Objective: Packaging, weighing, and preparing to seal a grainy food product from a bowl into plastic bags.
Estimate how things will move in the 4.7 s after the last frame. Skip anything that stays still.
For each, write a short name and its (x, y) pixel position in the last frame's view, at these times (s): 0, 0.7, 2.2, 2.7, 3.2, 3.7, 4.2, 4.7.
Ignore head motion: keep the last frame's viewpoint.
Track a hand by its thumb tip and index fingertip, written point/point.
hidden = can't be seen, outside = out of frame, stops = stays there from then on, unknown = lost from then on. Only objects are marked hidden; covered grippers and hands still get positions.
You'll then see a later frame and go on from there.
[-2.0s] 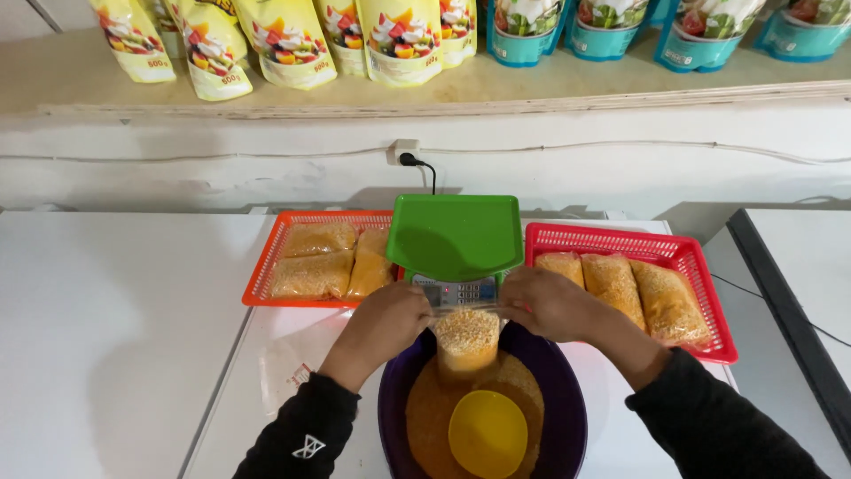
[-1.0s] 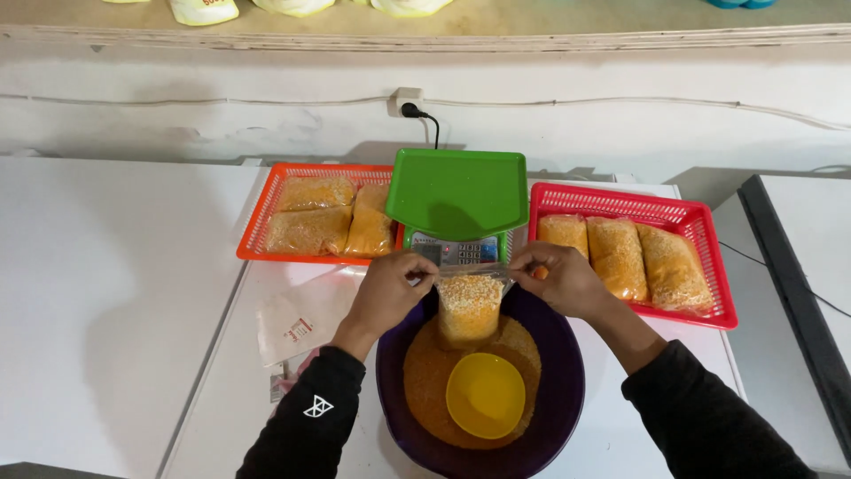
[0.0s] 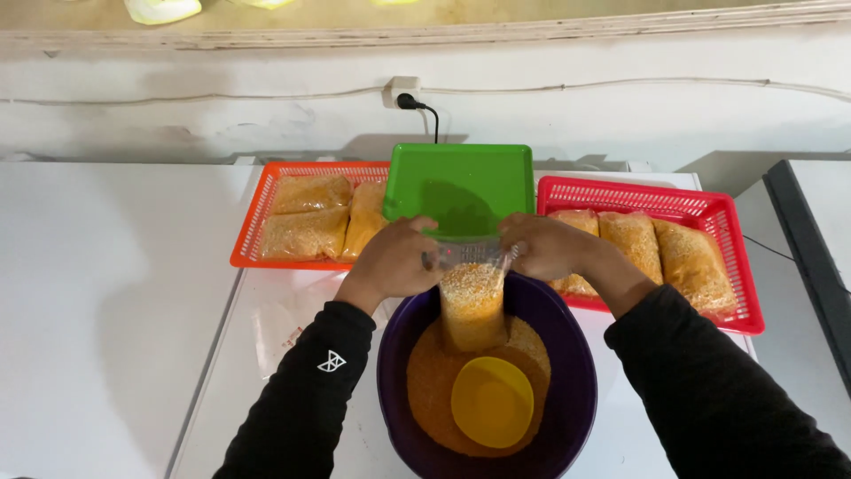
left hand: (436, 272)/(437, 269) (439, 259)/(439, 257) (431, 246)/(435, 241) (423, 248)/(438, 238) (435, 248)/(431, 222) (433, 242)/(436, 235) stops
right hand: (520, 265)/(513, 263) (509, 252)/(505, 241) (509, 230)/(502, 213) (505, 245)/(498, 239) (502, 239)/(506, 208) (502, 233)/(498, 225) stops

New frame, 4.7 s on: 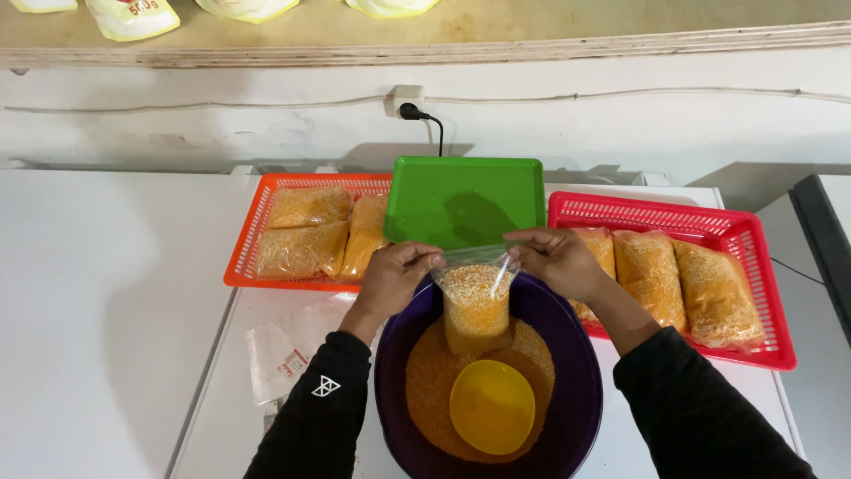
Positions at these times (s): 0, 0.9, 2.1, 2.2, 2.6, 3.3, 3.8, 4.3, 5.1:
clear plastic bag of yellow crumbs: (476, 302) (477, 305) (478, 305) (477, 305) (475, 306) (478, 304) (477, 303) (475, 309) (505, 373)
left hand: (436, 259)/(440, 250) (431, 264)/(442, 252) (432, 271)/(444, 255) (433, 273)/(446, 261) (435, 278)/(444, 263) (431, 269)/(442, 253) (440, 258)/(442, 253) (451, 273)/(451, 264) (483, 328)/(485, 312)
right hand: (516, 252)/(508, 242) (522, 253)/(514, 242) (523, 262)/(515, 257) (524, 262)/(515, 257) (527, 264)/(513, 260) (525, 262)/(513, 257) (504, 269)/(505, 237) (501, 283)/(499, 253) (537, 329)/(532, 312)

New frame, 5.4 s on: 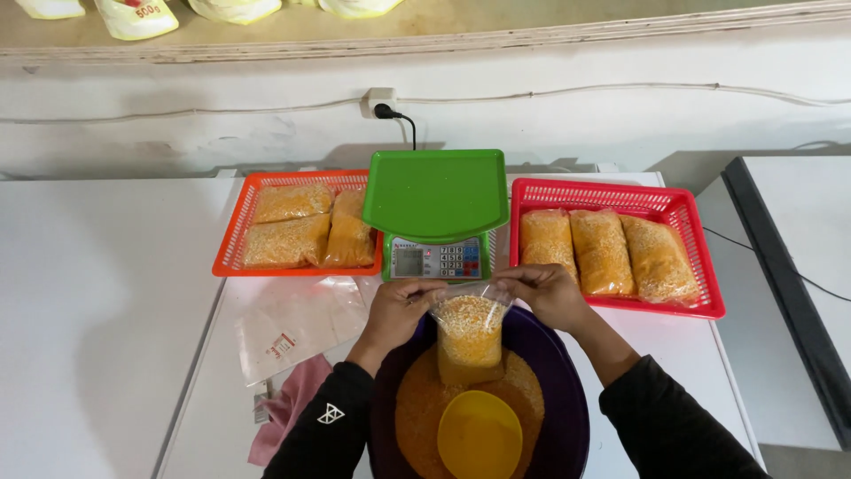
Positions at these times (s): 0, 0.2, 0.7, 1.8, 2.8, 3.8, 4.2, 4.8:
right hand: (502, 286)/(497, 275) (507, 280)/(501, 272) (505, 286)/(499, 276) (516, 289)/(506, 283) (519, 293)/(508, 291) (505, 285)/(512, 279) (505, 289)/(504, 276) (511, 287)/(508, 277)

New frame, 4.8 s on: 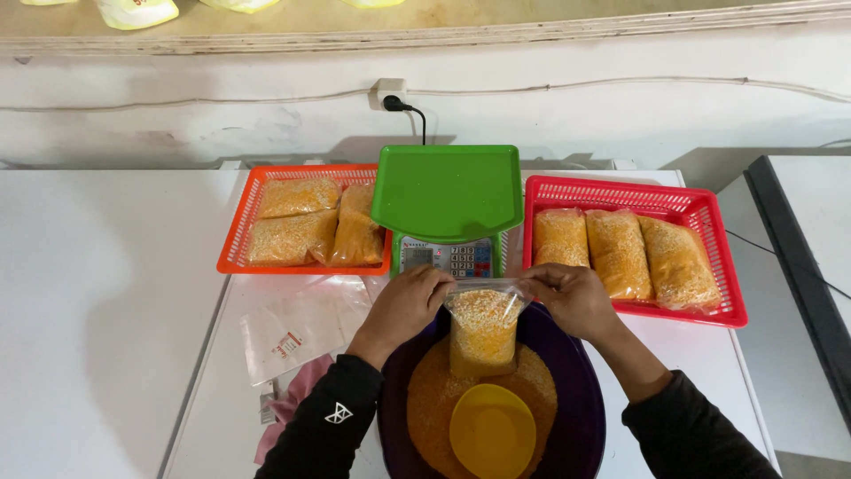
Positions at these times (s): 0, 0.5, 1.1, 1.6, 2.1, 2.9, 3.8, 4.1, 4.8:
right hand: (526, 286)/(523, 276) (528, 285)/(523, 275) (529, 287)/(517, 285) (534, 291)/(518, 290) (534, 292)/(520, 293) (518, 296)/(517, 293) (520, 291)/(521, 283) stops

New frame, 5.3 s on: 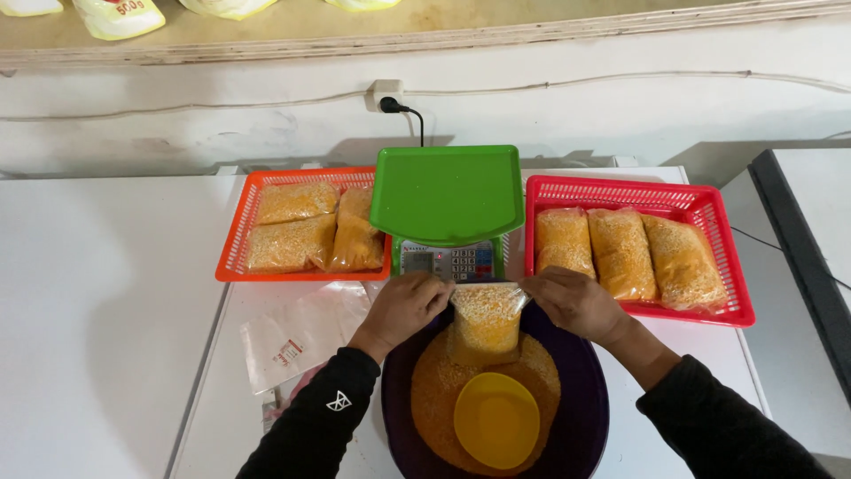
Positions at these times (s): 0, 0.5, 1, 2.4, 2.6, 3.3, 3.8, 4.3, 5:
left hand: (446, 291)/(442, 289) (451, 296)/(443, 300) (452, 294)/(448, 294) (461, 288)/(449, 288) (459, 286)/(449, 285) (450, 285)/(436, 287) (448, 286)/(438, 285) (486, 286)/(490, 278) (488, 287)/(479, 285)
right hand: (534, 291)/(521, 286) (533, 299)/(518, 293) (532, 297)/(523, 294) (520, 283)/(518, 280) (525, 284)/(522, 282) (522, 284)/(524, 282) (518, 282)/(525, 288) (520, 283)/(528, 290) (509, 295)/(523, 285)

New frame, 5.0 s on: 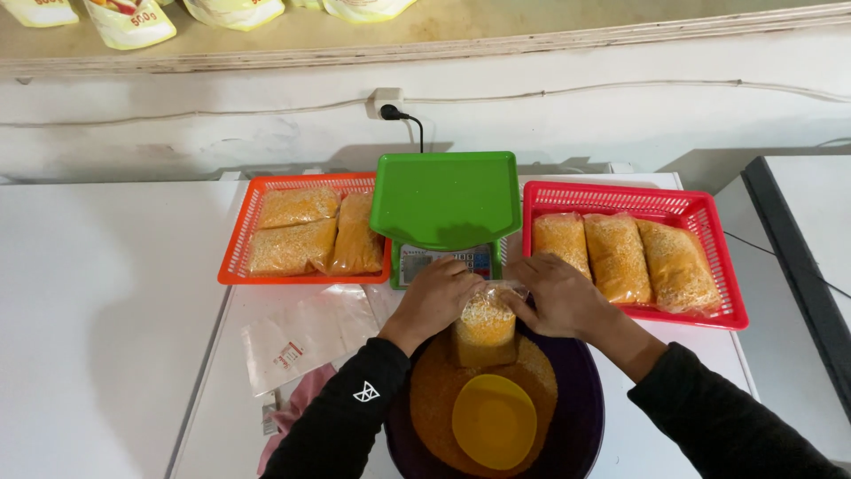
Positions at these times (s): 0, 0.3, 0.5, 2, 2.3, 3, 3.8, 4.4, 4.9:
clear plastic bag of yellow crumbs: (485, 325) (487, 327) (489, 330) (434, 322) (360, 310) (394, 332) (463, 318) (433, 263) (444, 329)
large purple bowl of crumbs: (492, 395) (492, 395) (492, 395) (495, 394) (500, 386) outside (409, 465) (440, 400) (457, 384)
small purple metal stapler: hidden hidden hidden hidden hidden (558, 364) (565, 346) (463, 337) (584, 283)
left hand: (484, 289)/(476, 287) (484, 295)/(477, 290) (482, 294)/(476, 291) (422, 285)/(425, 273) (345, 285)/(350, 277) (383, 306)/(378, 306) (459, 292)/(453, 293) (428, 252)/(425, 246) (458, 284)/(444, 289)
right hand: (505, 296)/(518, 287) (498, 294)/(499, 287) (507, 295)/(515, 289) (497, 320)/(509, 298) (500, 303)/(516, 258) (461, 368)/(469, 350) (558, 350)/(583, 345) (458, 334)/(468, 311) (612, 247)/(588, 261)

